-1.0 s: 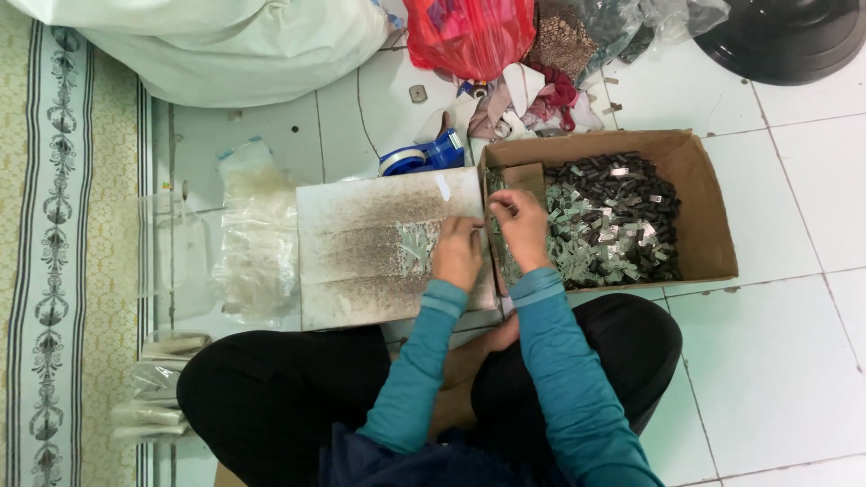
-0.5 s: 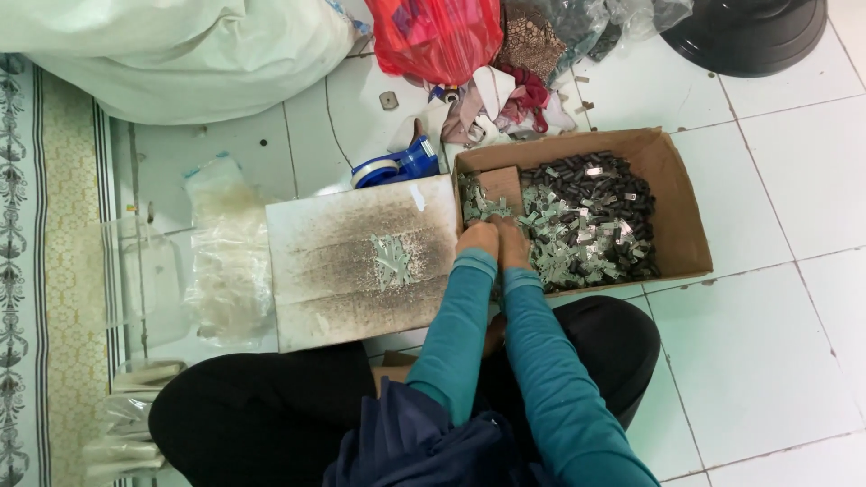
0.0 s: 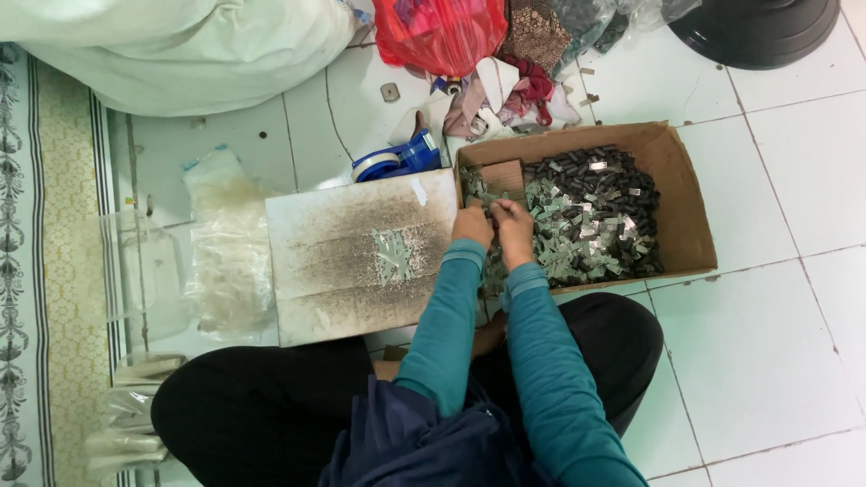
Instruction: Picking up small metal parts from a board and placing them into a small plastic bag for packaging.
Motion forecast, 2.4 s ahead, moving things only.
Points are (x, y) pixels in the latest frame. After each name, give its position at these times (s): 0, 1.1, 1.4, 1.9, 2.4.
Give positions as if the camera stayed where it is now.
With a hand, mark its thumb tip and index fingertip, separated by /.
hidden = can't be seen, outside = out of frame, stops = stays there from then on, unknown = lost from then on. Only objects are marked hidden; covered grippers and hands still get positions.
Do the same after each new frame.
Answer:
small shiny metal strip: hidden hidden hidden (496, 219) (481, 205)
left hand: (485, 221)/(480, 209) (477, 239)/(486, 225) (485, 241)/(486, 248) (487, 223)/(483, 222) (476, 221)/(475, 205)
right hand: (494, 203)/(493, 200) (499, 208)/(497, 204) (494, 216)/(494, 212) (501, 220)/(502, 220) (479, 214)/(479, 213)

